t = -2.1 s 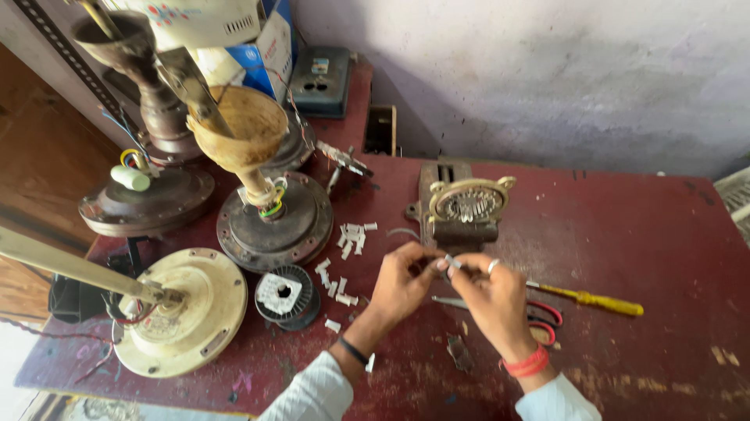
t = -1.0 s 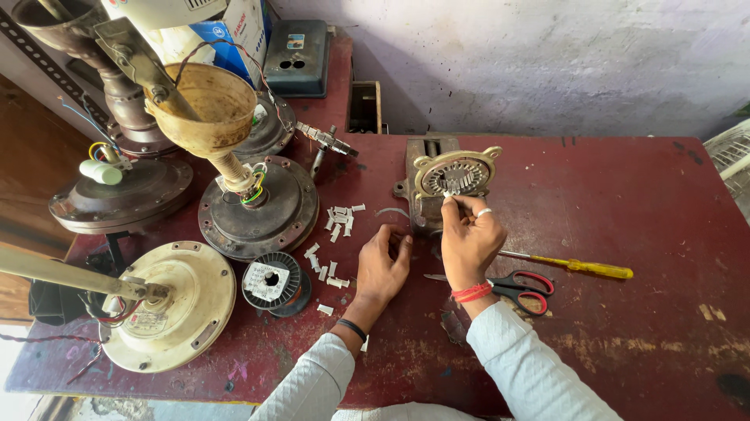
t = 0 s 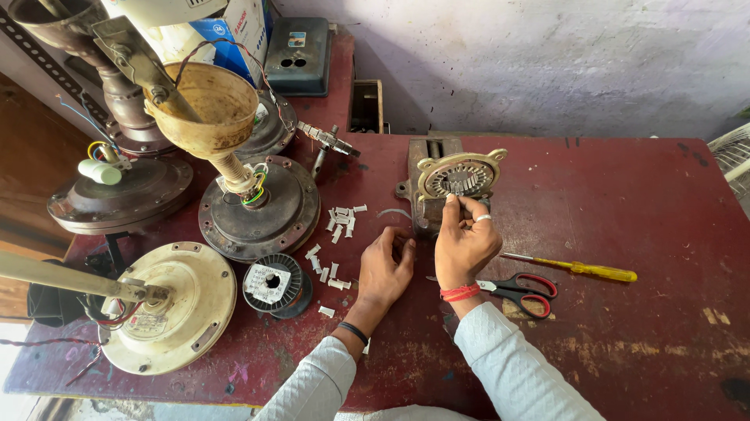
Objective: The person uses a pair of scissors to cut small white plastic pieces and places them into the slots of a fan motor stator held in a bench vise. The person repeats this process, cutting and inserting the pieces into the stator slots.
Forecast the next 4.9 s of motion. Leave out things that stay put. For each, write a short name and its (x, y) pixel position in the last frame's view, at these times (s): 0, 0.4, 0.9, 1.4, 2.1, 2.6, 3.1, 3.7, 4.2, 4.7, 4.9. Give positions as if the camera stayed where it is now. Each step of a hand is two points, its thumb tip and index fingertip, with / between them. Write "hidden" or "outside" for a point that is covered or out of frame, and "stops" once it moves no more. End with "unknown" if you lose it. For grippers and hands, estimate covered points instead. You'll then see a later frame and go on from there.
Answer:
left hand: (411, 241)/(404, 237) (412, 242)/(404, 236) (412, 241)/(405, 236) (411, 243)/(405, 237) (411, 243)/(405, 239) (411, 243)/(405, 240) (417, 243)/(400, 217) (444, 199)/(429, 182) (447, 198)/(428, 189) (446, 201)/(440, 179) (445, 201)/(444, 181)
right hand: (451, 197)/(456, 201) (452, 195)/(454, 201) (443, 208)/(454, 197) (449, 206)/(461, 213) (447, 198)/(462, 207) (449, 200)/(465, 208) (461, 207)/(475, 202) (450, 200)/(491, 185) stops

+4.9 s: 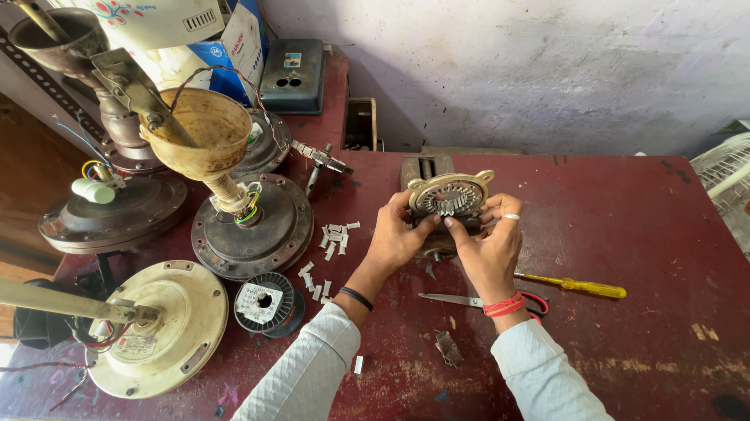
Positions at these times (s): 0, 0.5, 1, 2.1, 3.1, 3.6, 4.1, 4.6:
small white plastic piece: (359, 365) (359, 365) (359, 365) (359, 365) (359, 365) (359, 365) (368, 346) (378, 328)
left hand: (438, 218)/(437, 198) (440, 217)/(426, 201) (435, 214)/(433, 196) (438, 220)/(430, 204) (435, 214)/(429, 190) (391, 228)/(380, 198) (368, 353)/(353, 333) (372, 336)/(372, 327)
right hand: (446, 219)/(486, 203) (448, 221)/(482, 207) (451, 220)/(481, 204) (447, 209)/(463, 198) (451, 230)/(469, 207) (479, 246)/(496, 212) (454, 314)/(447, 294) (438, 317)/(434, 299)

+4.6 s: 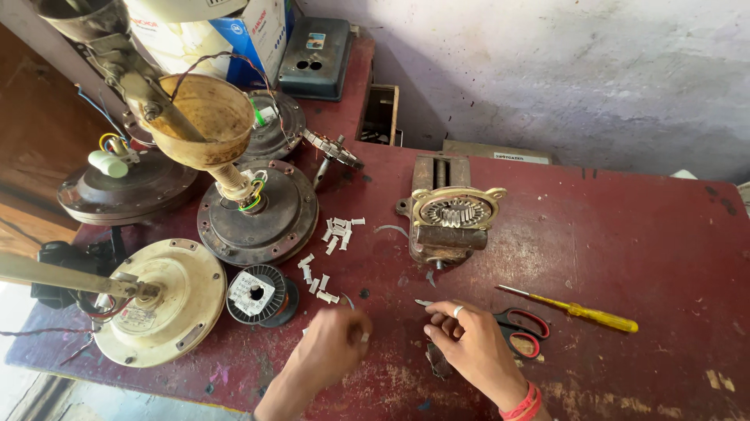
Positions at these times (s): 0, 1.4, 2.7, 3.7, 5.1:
red and black scissors: (504, 323) (478, 292) (453, 321) (454, 337) (368, 310)
small white plastic piece: (364, 338) (370, 278) (380, 283) (377, 283) (370, 286)
left hand: (361, 341)/(363, 332) (369, 273)/(372, 269) (384, 280)/(367, 265) (387, 272)/(376, 264) (389, 278)/(375, 265)
right hand: (431, 331)/(429, 312) (470, 302)/(478, 309) (412, 302)/(400, 283) (414, 322)/(391, 293) (406, 317)/(392, 297)

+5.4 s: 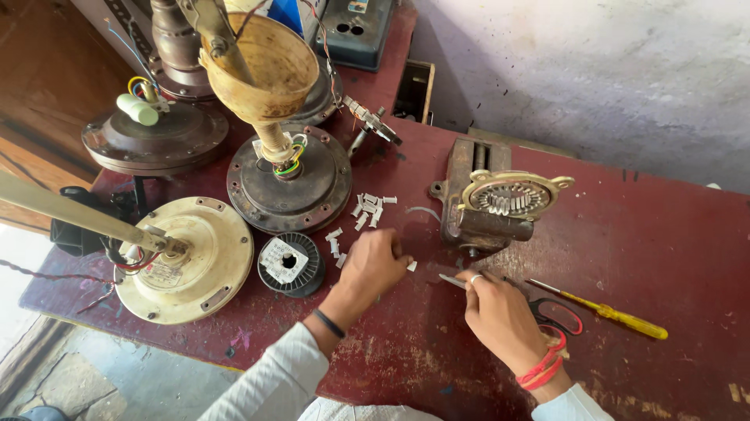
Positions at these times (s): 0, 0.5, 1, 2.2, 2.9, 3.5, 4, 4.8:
red and black scissors: (530, 308) (504, 287) (501, 285) (500, 293) (496, 303) (504, 300) (493, 281) (498, 294)
left hand: (414, 258)/(397, 253) (408, 261)/(389, 252) (413, 267)/(395, 263) (414, 266)/(398, 259) (409, 271)/(392, 267) (402, 259)/(399, 260) (408, 254)/(390, 244) (397, 252)/(393, 243)
right hand: (468, 286)/(460, 276) (428, 269)/(438, 267) (431, 263)/(441, 269) (430, 263)/(442, 270) (433, 266)/(438, 269) (443, 273)/(441, 266) (434, 268)/(428, 258) (441, 278)/(437, 267)

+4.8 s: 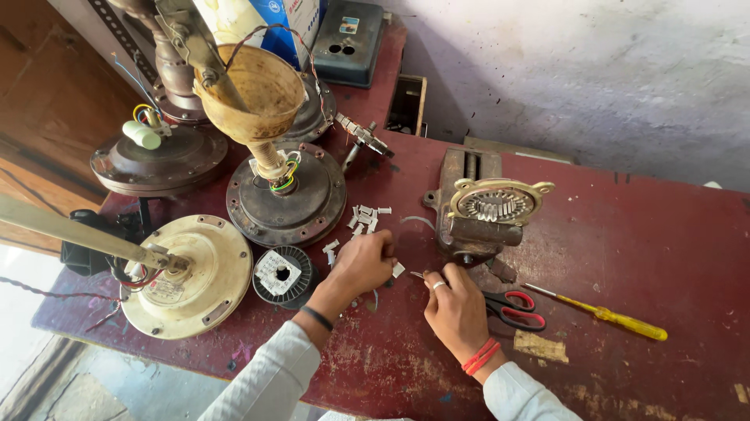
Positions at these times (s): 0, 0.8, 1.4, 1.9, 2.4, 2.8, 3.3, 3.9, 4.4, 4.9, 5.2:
red and black scissors: (490, 301) (491, 306) (489, 303) (489, 297) (490, 303) (488, 301) (494, 316) (498, 298) (489, 285) (485, 297) (491, 302)
left hand: (391, 261)/(387, 253) (401, 277)/(409, 263) (409, 270)/(388, 262) (404, 256)/(400, 249) (409, 267)/(397, 249) (403, 262)/(396, 251) (412, 269)/(395, 258) (408, 284)/(386, 272) (400, 266)/(389, 259) (408, 268)/(393, 257) (405, 283)/(385, 261)
right hand: (434, 286)/(430, 275) (429, 289)/(429, 280) (427, 286)/(425, 278) (431, 288)/(425, 275) (427, 290)/(427, 284) (428, 288)/(424, 282) (428, 300)/(423, 290) (422, 283)/(433, 282) (420, 274)/(431, 276) stops

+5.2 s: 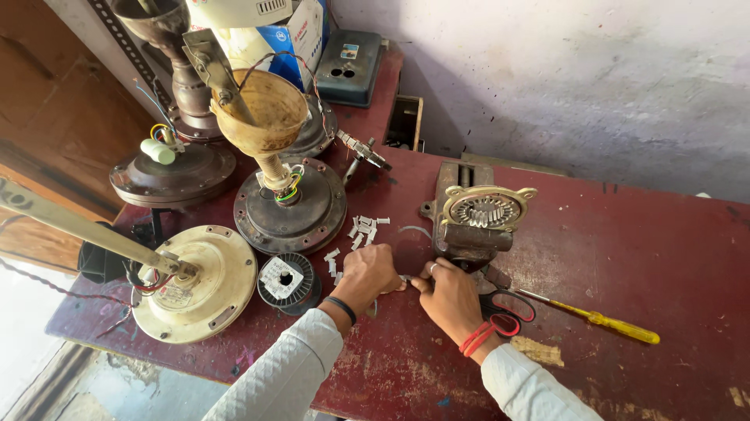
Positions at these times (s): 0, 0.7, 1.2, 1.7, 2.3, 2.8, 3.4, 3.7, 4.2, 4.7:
red and black scissors: (485, 303) (477, 295) (494, 329) (475, 292) (464, 283) (469, 282) (527, 358) (505, 354) stops
small white plastic piece: (403, 278) (398, 280) (394, 282) (398, 280) (399, 276) (400, 278) (396, 277) (406, 281) (453, 272) (457, 272)
left hand: (404, 287)/(384, 267) (402, 279)/(396, 265) (401, 298)/(383, 286) (386, 279)/(389, 268) (396, 269)/(389, 257) (395, 269)/(390, 259) (391, 288)/(391, 267) (401, 280)/(402, 278) (451, 273)/(451, 271) (450, 268)/(454, 264)
right hand: (417, 279)/(426, 280) (419, 271)/(426, 273) (435, 291)/(433, 284) (421, 286)/(419, 283) (424, 292)/(416, 283) (426, 290)/(418, 285) (458, 325)/(462, 321) (442, 317)/(449, 304) (460, 282)/(460, 273) (458, 284)/(459, 259)

